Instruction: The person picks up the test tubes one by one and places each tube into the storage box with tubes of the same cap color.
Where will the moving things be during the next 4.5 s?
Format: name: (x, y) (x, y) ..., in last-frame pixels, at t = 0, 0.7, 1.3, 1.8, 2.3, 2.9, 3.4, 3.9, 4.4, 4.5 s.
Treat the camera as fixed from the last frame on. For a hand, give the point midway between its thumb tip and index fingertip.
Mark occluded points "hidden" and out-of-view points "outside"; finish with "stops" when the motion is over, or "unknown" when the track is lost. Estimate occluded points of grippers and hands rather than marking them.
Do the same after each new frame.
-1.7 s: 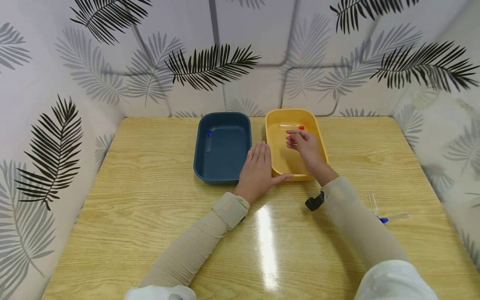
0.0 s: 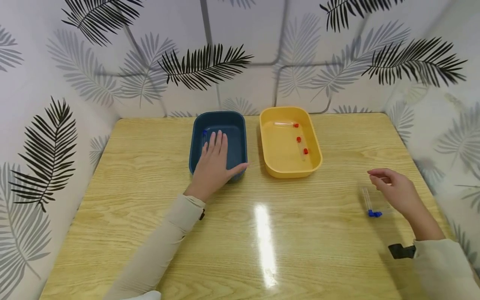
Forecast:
clear test tube with blue cap: (367, 202) (367, 202) (359, 200) (357, 198) (361, 176) (337, 158) (303, 148) (267, 146) (241, 141) (237, 139)
left hand: (238, 150) (204, 160) unknown
right hand: (360, 172) (352, 188) (347, 187) (347, 186) (351, 165) (328, 148) (297, 141) (264, 139) (241, 135) (239, 134)

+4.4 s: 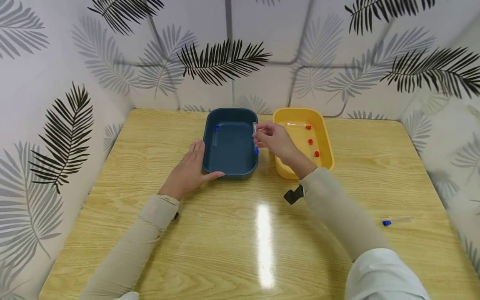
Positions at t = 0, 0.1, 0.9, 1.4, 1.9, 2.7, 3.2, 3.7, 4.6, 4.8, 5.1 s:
clear test tube with blue cap: (255, 138) (252, 137) (235, 136) (231, 142) (233, 145) (232, 146) (232, 147) (223, 145) stops
right hand: (255, 133) (252, 132) (238, 131) (235, 137) (236, 140) (235, 141) (235, 141) (235, 141) (231, 132) (234, 132) (256, 142)

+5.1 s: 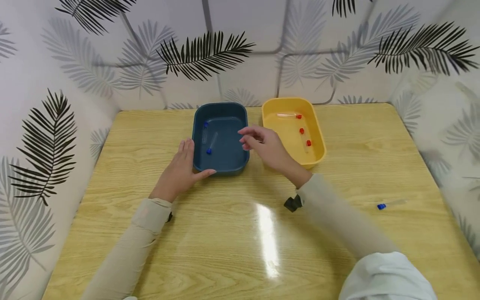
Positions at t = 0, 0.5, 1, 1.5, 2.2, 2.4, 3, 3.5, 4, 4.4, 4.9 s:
clear test tube with blue cap: (391, 203) (391, 203) (391, 203) (389, 202) (388, 207) (387, 206) (385, 206) (385, 205) (381, 196) (371, 182) (346, 163)
right hand: (244, 137) (327, 154) (395, 188) (391, 193) (377, 190) (374, 190) (372, 191) (373, 191) (371, 180) (363, 167) (340, 151)

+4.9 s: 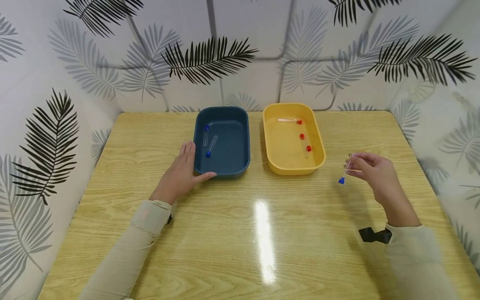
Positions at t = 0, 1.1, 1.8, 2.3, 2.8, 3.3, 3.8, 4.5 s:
clear test tube with blue cap: (347, 168) (274, 147) (243, 139) (237, 137) (232, 136) (232, 139) (230, 141) hidden
right hand: (341, 156) (278, 138) (249, 129) (236, 130) (231, 131) (231, 135) (229, 136) unknown

